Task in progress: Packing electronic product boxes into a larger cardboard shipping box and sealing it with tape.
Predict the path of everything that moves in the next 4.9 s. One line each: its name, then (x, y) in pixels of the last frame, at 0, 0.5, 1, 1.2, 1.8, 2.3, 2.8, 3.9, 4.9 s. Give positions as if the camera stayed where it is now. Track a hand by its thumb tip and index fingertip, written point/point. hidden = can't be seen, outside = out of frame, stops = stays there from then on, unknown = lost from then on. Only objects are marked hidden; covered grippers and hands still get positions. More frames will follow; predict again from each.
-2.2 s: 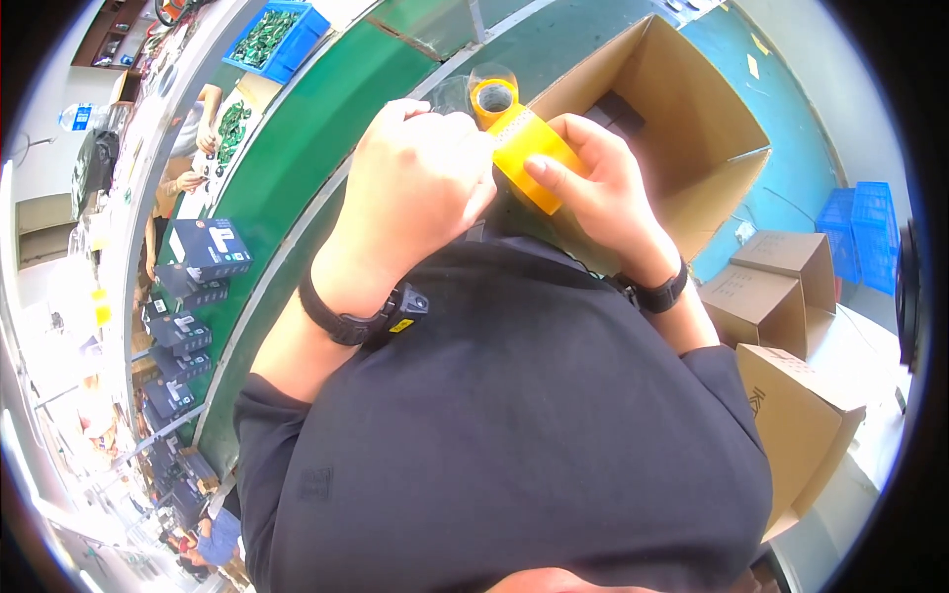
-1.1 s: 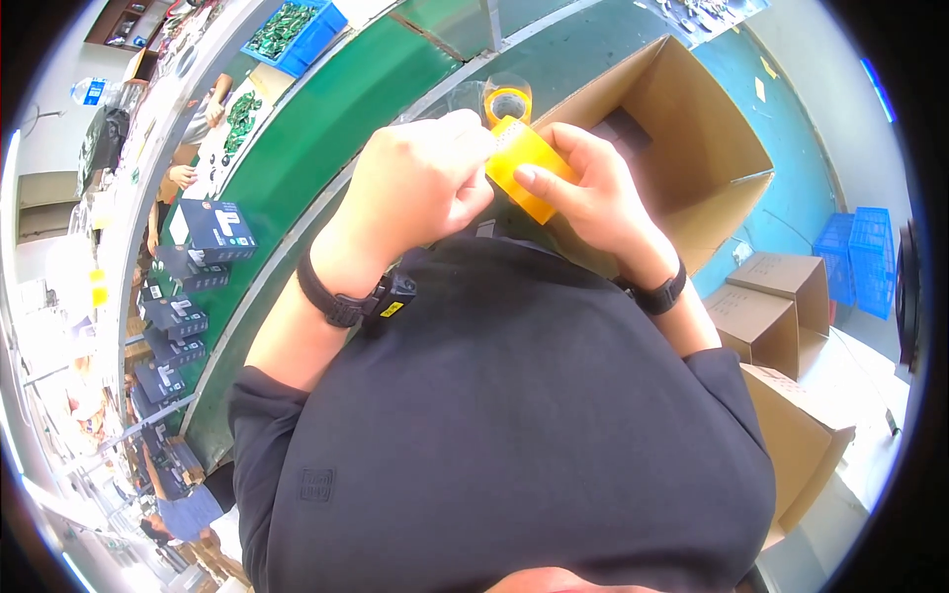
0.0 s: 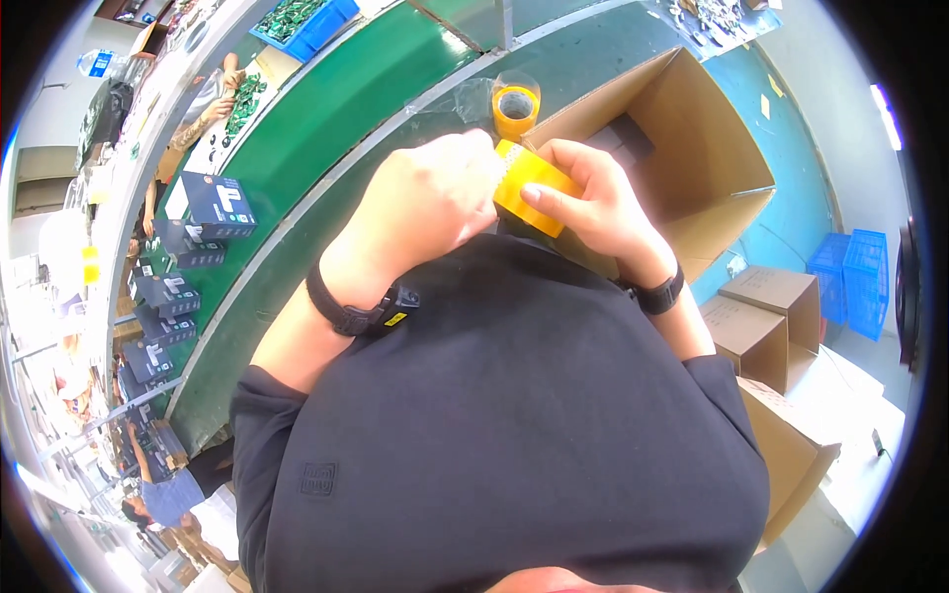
yellow packing tape roll: (532, 187) (522, 191) (532, 198) (526, 200) (505, 188) (515, 202) (524, 215) (331, 272) (362, 277)
red-orange tape dispenser: hidden hidden hidden hidden hidden (424, 167) (424, 167) (437, 177) (387, 201)
left hand: (486, 186)/(487, 170) (473, 178)/(473, 177) (492, 192)/(482, 189) (490, 188)/(473, 192) (462, 160)/(455, 175) (455, 165)/(478, 198) (505, 199)/(489, 214) (321, 279)/(309, 287) (338, 272)/(333, 276)
right hand: (522, 194)/(529, 177) (520, 194)/(526, 183) (517, 201)/(525, 191) (514, 195)/(521, 189) (512, 181)/(528, 183) (508, 178)/(525, 194) (511, 188)/(530, 204) (468, 173)/(450, 144) (396, 217)/(397, 215)

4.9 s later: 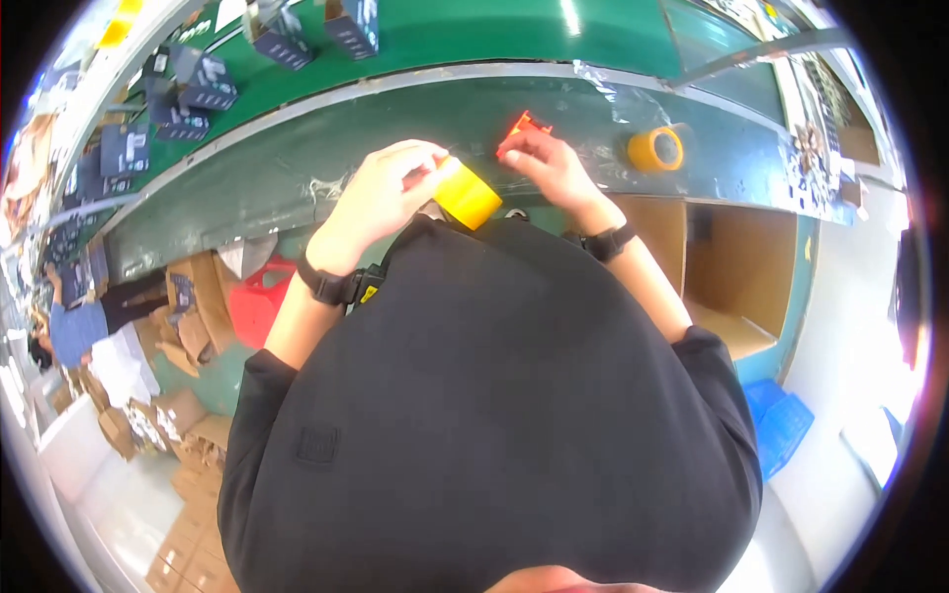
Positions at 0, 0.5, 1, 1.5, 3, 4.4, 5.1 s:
yellow packing tape roll: (466, 194) (503, 183) (486, 178) (510, 162) (537, 166) (418, 348) (462, 412)
red-orange tape dispenser: (522, 136) (505, 110) (490, 126) (474, 144) (511, 132) (374, 348) (439, 421)
left hand: (444, 174)/(431, 174) (482, 145)/(475, 141) (481, 108)/(474, 119) (508, 100)/(498, 111) (522, 170)/(523, 156) (408, 346)/(414, 298) (463, 385)/(471, 358)
right hand: (511, 154)/(506, 151) (515, 137)/(496, 117) (514, 153)/(479, 121) (538, 114)/(513, 114) (585, 138)/(562, 130) (447, 346)/(441, 315) (502, 413)/(488, 410)

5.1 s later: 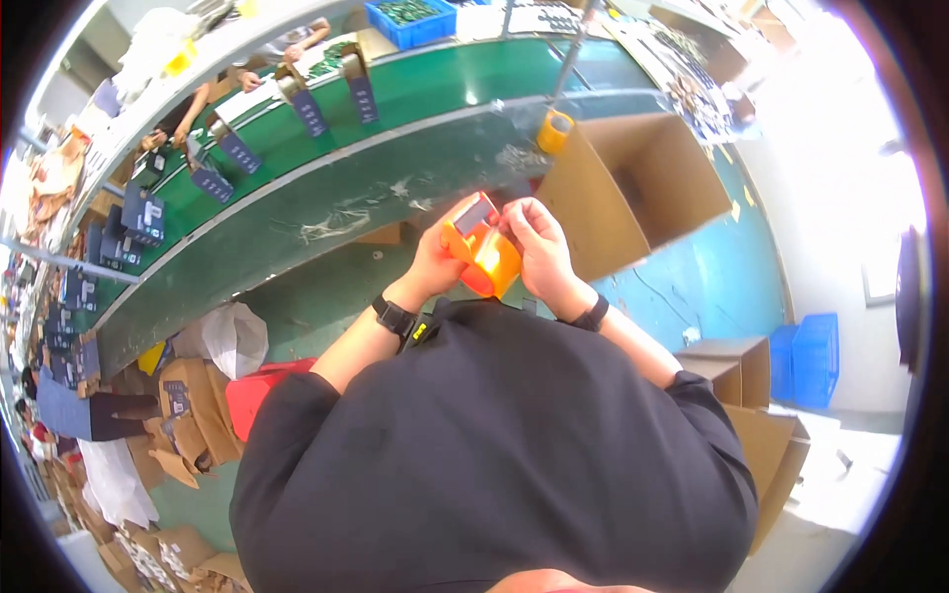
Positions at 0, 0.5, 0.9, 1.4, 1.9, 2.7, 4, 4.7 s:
yellow packing tape roll: (492, 264) (553, 323) (553, 331) (561, 318) (534, 297) (465, 257) (480, 141) (452, 131)
red-orange tape dispenser: (473, 242) (536, 292) (539, 301) (543, 284) (521, 257) (455, 224) (468, 117) (461, 101)
left hand: (485, 249)/(482, 207) (540, 306)/(552, 281) (537, 320)/(554, 293) (553, 307)/(567, 272) (543, 269)/(539, 235) (467, 245)/(481, 216) (482, 132)/(486, 110) (464, 115)/(479, 101)
right hand: (520, 208)/(509, 214) (584, 314)/(570, 294) (582, 323)/(575, 311) (582, 286)/(577, 284) (552, 251)/(549, 249) (478, 195)/(482, 196) (495, 59)/(495, 60) (511, 82)/(489, 80)

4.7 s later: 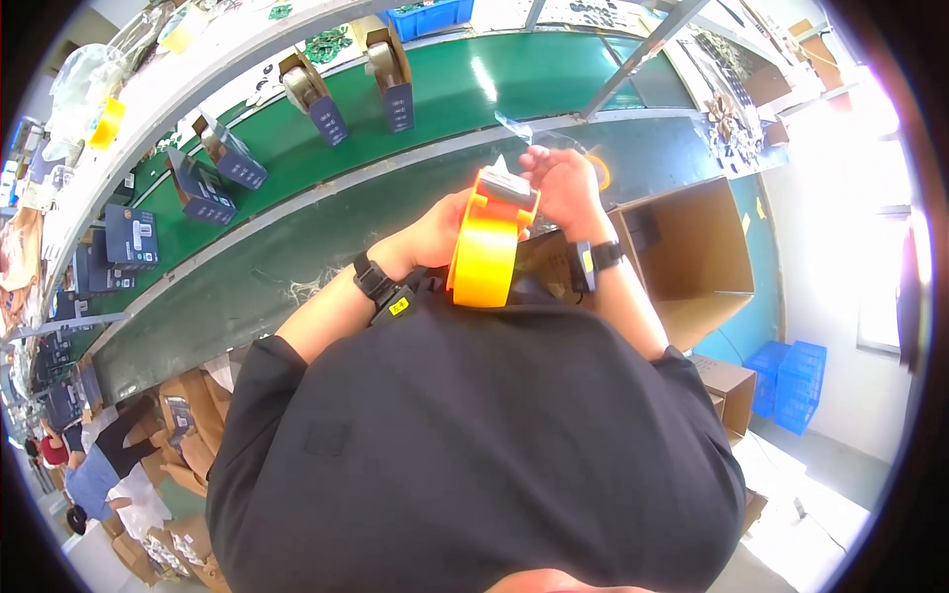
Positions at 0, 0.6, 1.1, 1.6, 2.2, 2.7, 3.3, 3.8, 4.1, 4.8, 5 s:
yellow packing tape roll: (483, 261) (497, 232) (487, 265) (472, 238) (473, 247) (558, 237) (477, 220) (461, 238) (454, 229) (494, 206) (487, 202)
red-orange tape dispenser: (498, 215) (517, 204) (488, 235) (459, 225) (449, 237) (543, 231) (465, 204) (455, 211) (448, 203) (494, 190) (497, 182)
strip of clear tape: hidden hidden hidden hidden (401, 218) (389, 210) (381, 291) (361, 227) (397, 257) (448, 203) (463, 195)
left hand: (502, 245)/(521, 213) (455, 219)/(470, 196) (470, 282)/(477, 226) (432, 214)/(416, 200) (393, 209)/(395, 208) (276, 192)/(279, 191) (305, 205)/(297, 198) (378, 236)/(379, 211) (426, 238)/(428, 237) (433, 191)/(421, 186) (445, 205)/(442, 193)
right hand: (557, 154)/(530, 148) (511, 221)/(498, 196) (522, 218)/(484, 227) (464, 245)/(477, 239) (465, 263)/(484, 242) (552, 248)/(572, 240) (469, 197)/(480, 205) (476, 189)/(457, 220) (471, 182)/(450, 205) (499, 203)/(497, 203) (503, 195)/(497, 197)

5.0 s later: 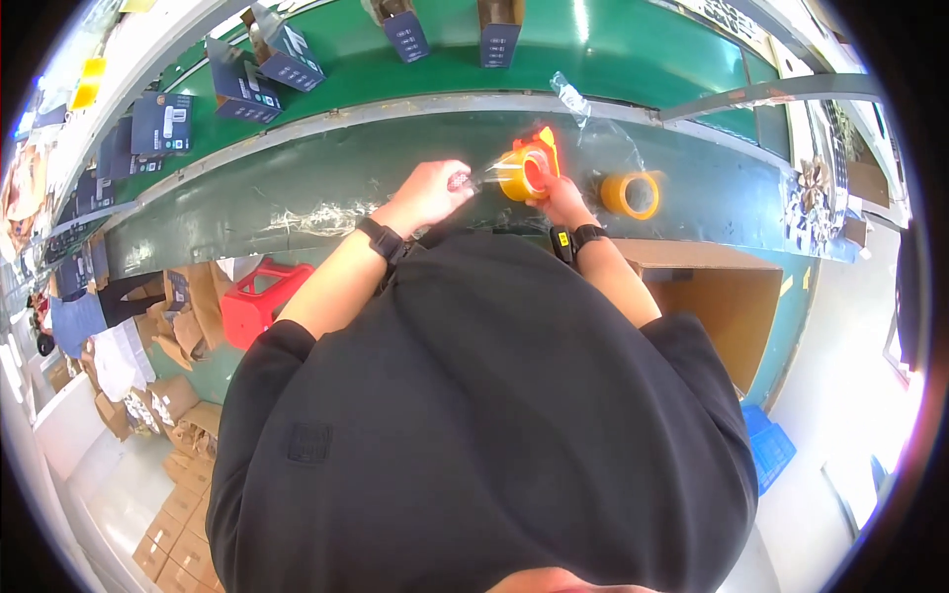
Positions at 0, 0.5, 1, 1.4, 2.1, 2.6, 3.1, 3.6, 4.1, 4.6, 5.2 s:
yellow packing tape roll: (522, 175) (553, 187) (545, 183) stops
red-orange tape dispenser: (538, 159) (558, 173) (553, 172) stops
strip of clear tape: (486, 175) (325, 149) (351, 163) (378, 86) outside outside outside outside hidden hidden hidden
dark blue product box: (500, 33) (500, 33) (500, 33) (500, 33) (500, 33) (500, 33) (528, 5) (516, 111) (407, 183) (391, 183) (380, 188)
left hand: (462, 181)/(465, 165) (317, 154)/(319, 143) (334, 159)/(346, 151) (281, 86)/(290, 70) outside (268, 13)/(246, 23) (341, 281)/(336, 273) (336, 227)/(333, 222) (324, 184)/(338, 172) (341, 191)/(325, 153) (345, 209)/(343, 163)
right hand: (540, 176)/(534, 173) (561, 189)/(569, 177) (416, 173)/(395, 142) (460, 103)/(474, 96) outside outside (508, 41)/(556, 43) (526, 155)/(551, 145) (452, 205)/(455, 167) (439, 182)/(443, 154) (424, 216)/(412, 168)

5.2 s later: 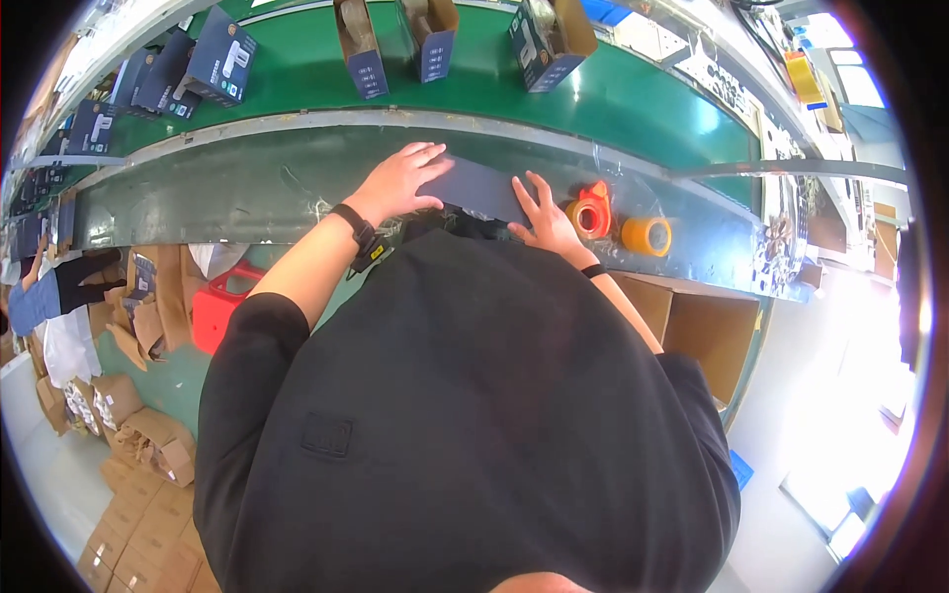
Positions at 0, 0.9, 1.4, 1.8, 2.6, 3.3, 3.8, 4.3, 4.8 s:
dark blue product box: (477, 190) (468, 189) (756, 319) (674, 352) (617, 313) (695, 295) hidden hidden hidden
dark blue product box: (550, 44) (550, 44) (550, 44) (590, 69) (603, 190) (592, 171) (580, 174) stops
left hand: (437, 201)/(451, 155) (444, 200)/(469, 169) (548, 101)/(553, 85) (584, 70)/(579, 64) (583, 204)/(573, 193) (505, 133)/(504, 122) (518, 159)/(550, 142) (535, 178)/(554, 151) (542, 173)/(557, 146)
right hand: (515, 224)/(518, 178) (499, 216)/(495, 173) (747, 364)/(752, 354) (687, 353)/(685, 360) (630, 315)/(634, 328) (612, 200)/(613, 182) (597, 214)/(602, 176) (590, 211)/(598, 181) (577, 205)/(575, 168)

